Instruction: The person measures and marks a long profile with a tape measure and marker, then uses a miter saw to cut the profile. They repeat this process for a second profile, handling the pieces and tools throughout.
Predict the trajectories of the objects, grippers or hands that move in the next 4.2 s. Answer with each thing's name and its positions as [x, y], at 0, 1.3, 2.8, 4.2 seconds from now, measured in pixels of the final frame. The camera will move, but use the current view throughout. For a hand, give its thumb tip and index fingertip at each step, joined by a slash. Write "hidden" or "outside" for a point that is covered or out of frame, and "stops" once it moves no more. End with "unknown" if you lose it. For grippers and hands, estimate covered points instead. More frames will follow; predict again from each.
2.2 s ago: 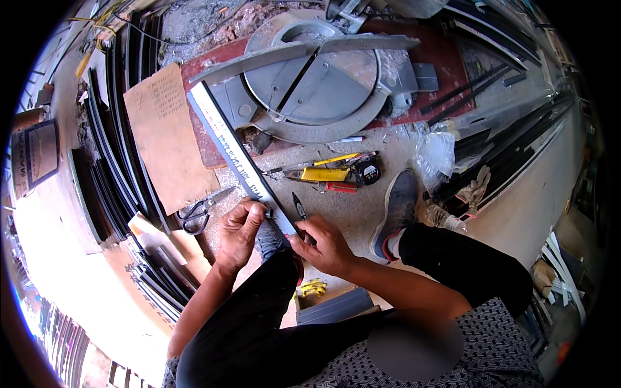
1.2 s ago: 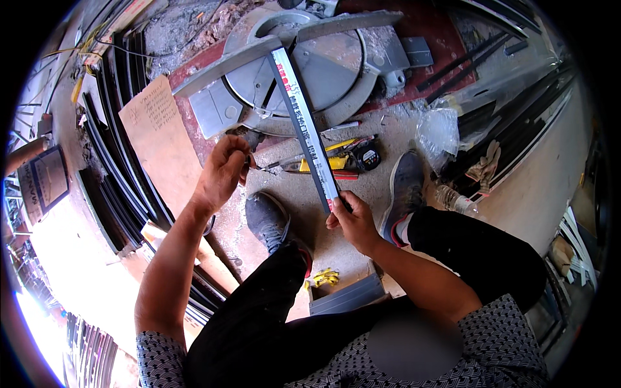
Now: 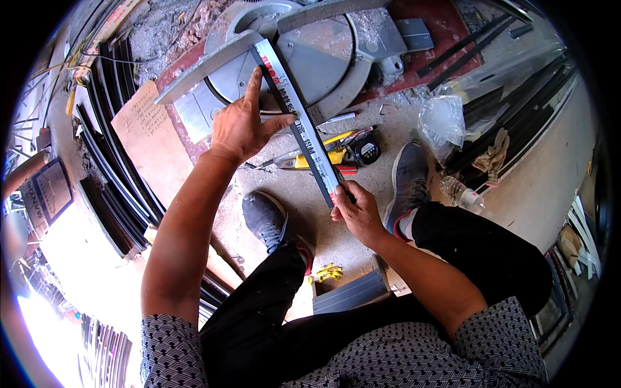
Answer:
short dark grey profile with white printed film: [300, 124] [302, 123] [304, 122] [361, 146]
black marker pen: [347, 191] [348, 189] [348, 191] [417, 92]
left hand: [293, 121]/[254, 70] [298, 126]/[259, 64] [298, 127]/[258, 65] [317, 179]/[302, 172]
right hand: [336, 189]/[334, 195] [337, 186]/[334, 193] [337, 188]/[335, 195] [425, 114]/[426, 107]

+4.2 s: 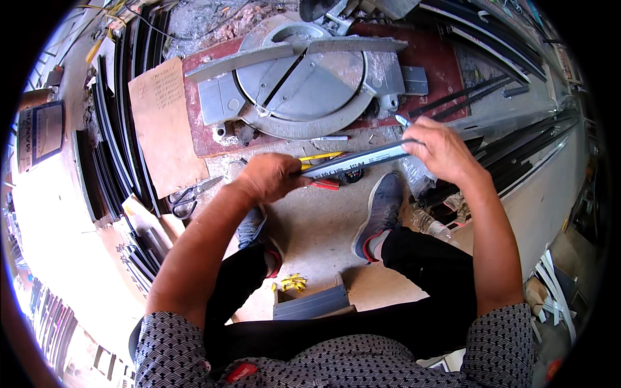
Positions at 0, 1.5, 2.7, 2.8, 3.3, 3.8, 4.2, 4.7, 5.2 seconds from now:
short dark grey profile with white printed film: [351, 162] [330, 127] stops
black marker pen: [408, 125] [335, 83] stops
left hand: [306, 184]/[293, 176] [340, 160]/[339, 173] [331, 135]/[335, 151] [331, 135]/[335, 151] [332, 135]/[333, 154] [331, 132]/[334, 151] [331, 133]/[333, 152] [333, 135]/[330, 156] [333, 136]/[331, 157]
right hand: [410, 144]/[412, 139] [329, 109]/[328, 87] [333, 110]/[325, 86] stops

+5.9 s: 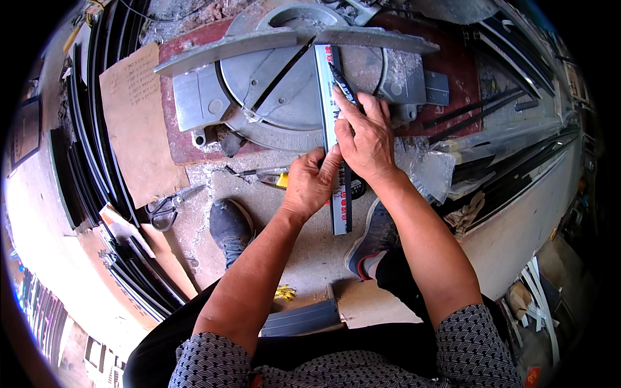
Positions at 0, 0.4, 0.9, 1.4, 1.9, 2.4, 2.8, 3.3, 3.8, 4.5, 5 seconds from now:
black marker pen: [344, 86] [342, 86] [339, 85] [339, 83] [340, 84] [340, 83] [341, 84] [340, 83] [364, 84] [317, 85] [307, 80]
left hand: [338, 150]/[329, 172] [336, 150]/[325, 172] [333, 149]/[324, 171] [333, 146]/[328, 169] [333, 146]/[325, 170] [334, 145]/[327, 170] [334, 144]/[326, 169] [334, 143]/[325, 170] [334, 143]/[327, 169] [335, 151]/[337, 156] [338, 155]/[339, 154]
right hand: [344, 120]/[338, 92] [341, 118]/[336, 91] [340, 118]/[333, 90] [339, 116]/[332, 88] [340, 116]/[333, 89] [340, 114]/[332, 88] [340, 114]/[332, 88] [340, 115]/[333, 89] [345, 121]/[346, 86] [305, 97]/[307, 76] [296, 89]/[298, 70]

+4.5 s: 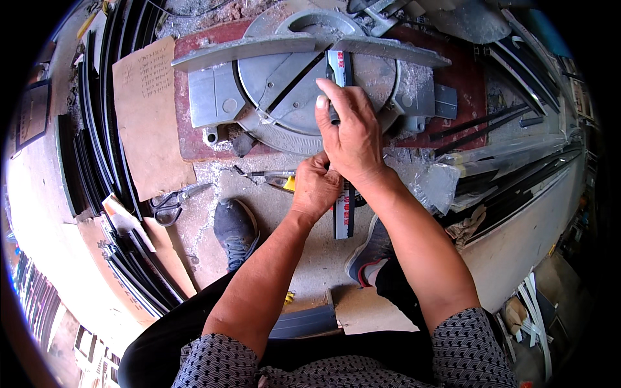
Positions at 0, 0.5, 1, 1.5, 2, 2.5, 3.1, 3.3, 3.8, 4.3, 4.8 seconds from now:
black marker pen: [332, 92] [322, 86] [317, 80] [313, 77] [316, 84] [314, 71] [320, 121] [321, 129] [322, 138] [323, 143] [337, 166]
left hand: [343, 158]/[344, 163] [346, 162]/[347, 160] [348, 165]/[346, 162] [347, 167]/[348, 163] [347, 168]/[344, 161] [349, 166]/[347, 159] [348, 159]/[333, 137] [347, 161]/[335, 142] [340, 157]/[335, 147] [325, 154]/[334, 153] [333, 159]/[340, 164]
right hand: [319, 103]/[322, 83] [310, 94]/[314, 76] [307, 92]/[309, 74] [300, 91]/[305, 75] [304, 96]/[310, 81] [303, 81]/[308, 69] [309, 132]/[315, 117] [309, 142]/[316, 124] [310, 152]/[318, 133] [311, 156]/[319, 138] [327, 166]/[333, 154]

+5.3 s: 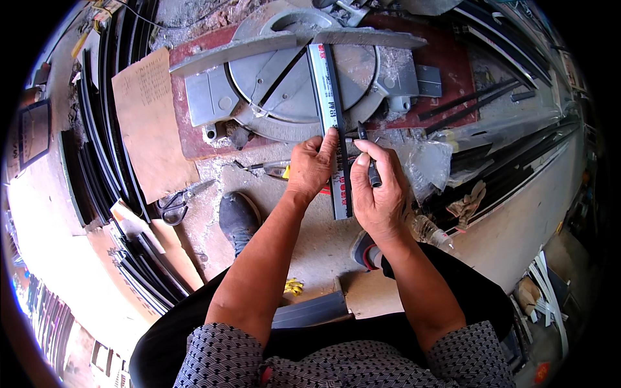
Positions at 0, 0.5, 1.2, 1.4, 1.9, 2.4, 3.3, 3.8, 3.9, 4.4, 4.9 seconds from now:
short dark grey profile with white printed film: [334, 130] [330, 130] [359, 155] [350, 151] [279, 150] [209, 178] [202, 175] stops
black marker pen: [369, 155] [392, 166] [410, 152] [418, 157] [416, 220] [311, 287] [186, 319] [232, 284] [235, 281] [228, 271] [236, 253]
left hand: [335, 131]/[332, 158] [334, 131]/[331, 159] [361, 169]/[352, 183] [350, 167]/[340, 180] [266, 174]/[244, 181] [203, 197]/[192, 180] [253, 223]/[263, 191] [255, 248]/[264, 217] [256, 249]/[263, 219] [255, 241]/[262, 213] [244, 232]/[248, 208]
right hand: [361, 158]/[362, 142] [368, 162]/[370, 146] [383, 155]/[387, 141] [383, 154]/[387, 139] [365, 176]/[364, 157] [333, 223]/[335, 202] [276, 243]/[274, 233] [269, 257]/[272, 250] [267, 259]/[270, 252] [265, 247]/[267, 241] [254, 233]/[258, 233]

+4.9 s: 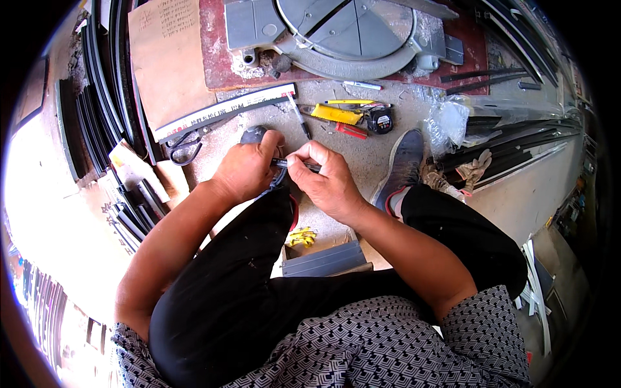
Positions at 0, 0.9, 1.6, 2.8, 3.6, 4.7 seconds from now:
short dark grey profile with white printed film: [224, 110] [223, 108] [222, 115] [250, 107] [258, 98] [253, 84]
black marker pen: [294, 165] [325, 97] [331, 83] stops
left hand: [269, 167]/[278, 141] [215, 124]/[208, 104] [208, 131]/[206, 112] [218, 128]/[215, 118] [225, 124]/[219, 102] [230, 117]/[213, 100]
right hand: [290, 162]/[291, 164] [337, 101]/[344, 89] [314, 117]/[320, 102] [306, 94]/[305, 84] [314, 84]/[308, 71] [319, 114]/[324, 105]

